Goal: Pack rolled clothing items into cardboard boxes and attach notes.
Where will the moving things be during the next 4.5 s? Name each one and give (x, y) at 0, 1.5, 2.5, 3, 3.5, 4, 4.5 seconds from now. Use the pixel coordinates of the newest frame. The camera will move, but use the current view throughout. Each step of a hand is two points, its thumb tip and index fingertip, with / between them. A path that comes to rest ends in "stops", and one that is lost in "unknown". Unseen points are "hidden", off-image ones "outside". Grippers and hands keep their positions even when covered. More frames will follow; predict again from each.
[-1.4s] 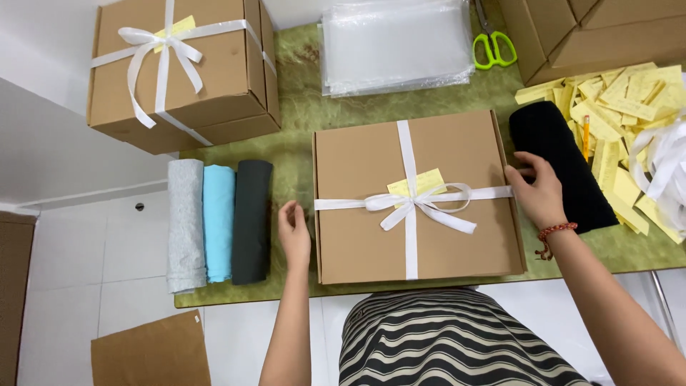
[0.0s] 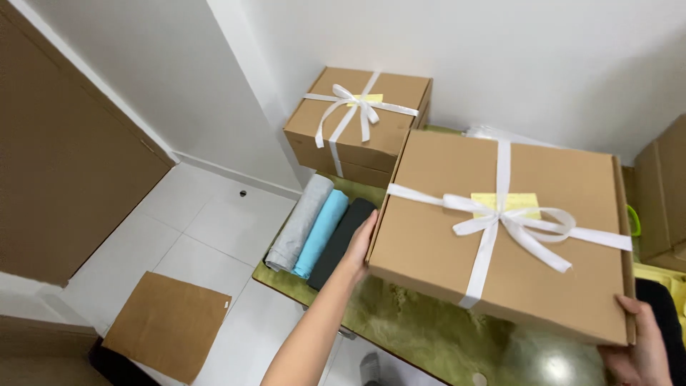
cardboard box with white ribbon bow: (502, 231) (386, 71) (374, 72) stops
left hand: (373, 215)/(389, 218) (312, 102)/(307, 108) (339, 122)/(329, 127) (398, 188)/(403, 192) (451, 235)/(450, 233) (478, 203)/(458, 191) (465, 200)/(457, 200)
right hand: (626, 301)/(602, 296) (443, 95)/(444, 105) (430, 159)/(421, 160) (509, 269)/(507, 262) (583, 287)/(578, 281) (593, 254)/(600, 255) (595, 249)/(592, 253)

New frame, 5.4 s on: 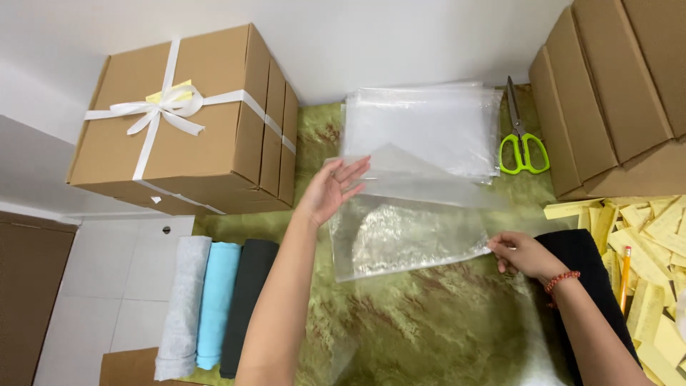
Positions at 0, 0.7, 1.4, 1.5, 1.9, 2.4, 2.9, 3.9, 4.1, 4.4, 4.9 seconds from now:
clear plastic zip bag: (413, 220) (382, 247) (376, 255) (374, 252) (379, 250) (394, 238) (392, 235) (388, 264) (384, 266) (366, 259) (380, 239)
left hand: (338, 160)/(357, 160) (366, 254)/(355, 232) (470, 320)/(465, 314) (470, 316)/(465, 310) (438, 307)/(437, 308) (327, 316)/(322, 315) (360, 306)/(358, 298) (366, 316)/(357, 317) (360, 322)/(352, 323) (351, 324)/(342, 323) (277, 296)/(267, 287)
right hand: (494, 245)/(490, 252) (482, 301)/(481, 302) (475, 310)/(474, 323) (474, 308)/(473, 322) (488, 297)/(484, 303) (497, 278)/(493, 284) (497, 276)/(496, 284) (374, 258)/(379, 231) (347, 224)/(359, 184) (354, 253)/(363, 201) (393, 311)/(399, 278)

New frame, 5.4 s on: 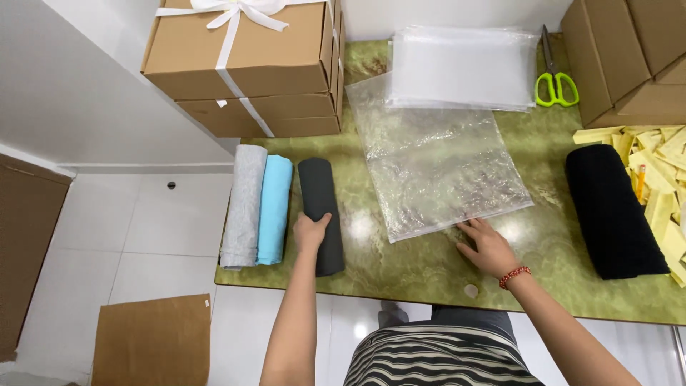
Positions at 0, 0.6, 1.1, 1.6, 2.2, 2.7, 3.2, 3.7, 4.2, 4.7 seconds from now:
clear plastic zip bag: (436, 155) (436, 155) (433, 157) (442, 154) (443, 156) (449, 158) (460, 174) (481, 190) (456, 183) (438, 178)
dark gray rolled garment: (320, 216) (433, 209) (523, 219) (517, 257) (487, 217) (461, 185) (474, 196) (492, 219) (469, 189) (433, 159)
left hand: (330, 214)/(306, 214) (434, 209)/(422, 200) (440, 240)/(436, 206) (416, 220)/(428, 211) (424, 230)/(448, 201) (417, 229)/(445, 207) (402, 227)/(386, 214) (429, 255)/(421, 260) (425, 260)/(420, 262) (407, 265)/(404, 268)
right hand: (456, 243)/(455, 225) (452, 181)/(418, 194) (527, 215)/(519, 205) (512, 255)/(507, 254) (495, 205)/(486, 209) (469, 178)/(475, 192) (503, 222)/(519, 198) (478, 265)/(477, 235) (458, 227)/(452, 204) (442, 193)/(430, 171)

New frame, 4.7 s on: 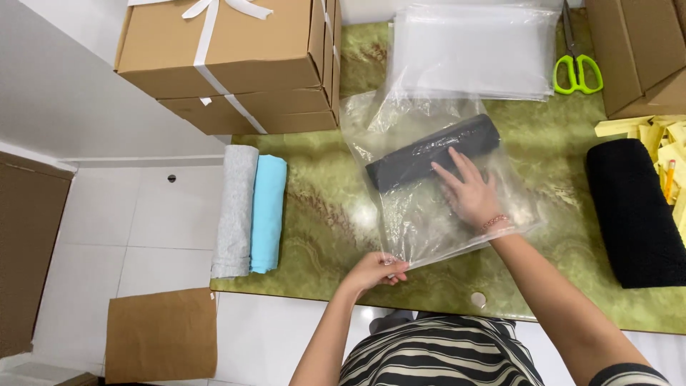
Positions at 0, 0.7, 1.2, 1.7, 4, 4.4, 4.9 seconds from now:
clear plastic zip bag: (439, 172) (471, 203) (463, 184) (450, 164) (464, 198) (469, 203) (471, 213)
dark gray rolled garment: (433, 153) (467, 181) (458, 157) (433, 110) (447, 121) stops
left hand: (407, 265)/(404, 266) (425, 243)/(404, 230) (423, 244)/(408, 231) (408, 234)/(398, 231) (398, 211)/(395, 212) (394, 206)/(386, 205) (396, 204)/(372, 186)
right hand: (444, 187)/(431, 165) (483, 220)/(489, 195) (436, 195)/(434, 177) (418, 149)/(411, 130) (476, 234)/(493, 204) (478, 319)/(468, 301) (509, 218)/(491, 213)

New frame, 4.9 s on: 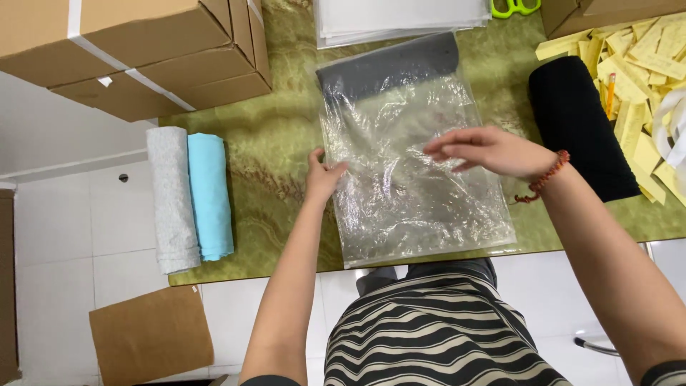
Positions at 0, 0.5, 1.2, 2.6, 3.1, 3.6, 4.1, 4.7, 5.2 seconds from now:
clear plastic zip bag: (413, 155) (408, 157) (402, 155) (395, 149) (395, 149) (395, 149) (395, 149) (392, 139) (404, 129)
left hand: (348, 163)/(322, 150) (357, 117)/(337, 87) (368, 141)/(352, 111) (374, 138)/(356, 101) (349, 156)/(331, 132) (335, 193)/(325, 169) (329, 224)/(317, 191) (351, 202)/(345, 201) (365, 173)/(363, 170)
right hand: (449, 152)/(433, 151) (419, 99)/(422, 62) (407, 117)/(407, 89) (370, 128)/(371, 103) (436, 120)/(447, 97) (357, 204)/(351, 178) (441, 179)/(433, 164) (361, 210)/(358, 199) (369, 163)/(363, 163)

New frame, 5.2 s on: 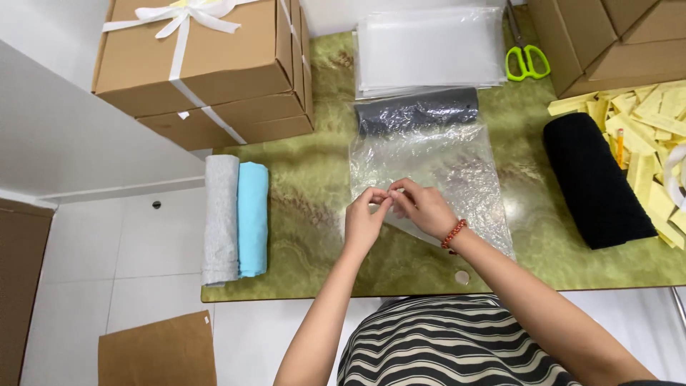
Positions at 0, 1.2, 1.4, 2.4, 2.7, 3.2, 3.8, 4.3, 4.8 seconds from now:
clear plastic zip bag: (429, 166) (427, 170) (426, 170) (419, 164) (420, 186) (416, 185) (405, 186) (417, 185) (424, 177)
left hand: (391, 203)/(389, 201) (384, 206)/(379, 203) (387, 208)/(383, 206) (338, 190)/(346, 207) (322, 189)/(336, 205) (356, 190)/(353, 180) (347, 174)/(344, 172) (347, 167)/(345, 169) (352, 166)/(352, 169)
right hand: (395, 194)/(389, 194) (411, 221)/(412, 228) (411, 220)/(411, 226) (502, 222)/(499, 226) (502, 195)/(493, 200) (492, 187)/(492, 180) (475, 177)/(474, 181) (497, 167)/(490, 175) (497, 158)/(487, 169)

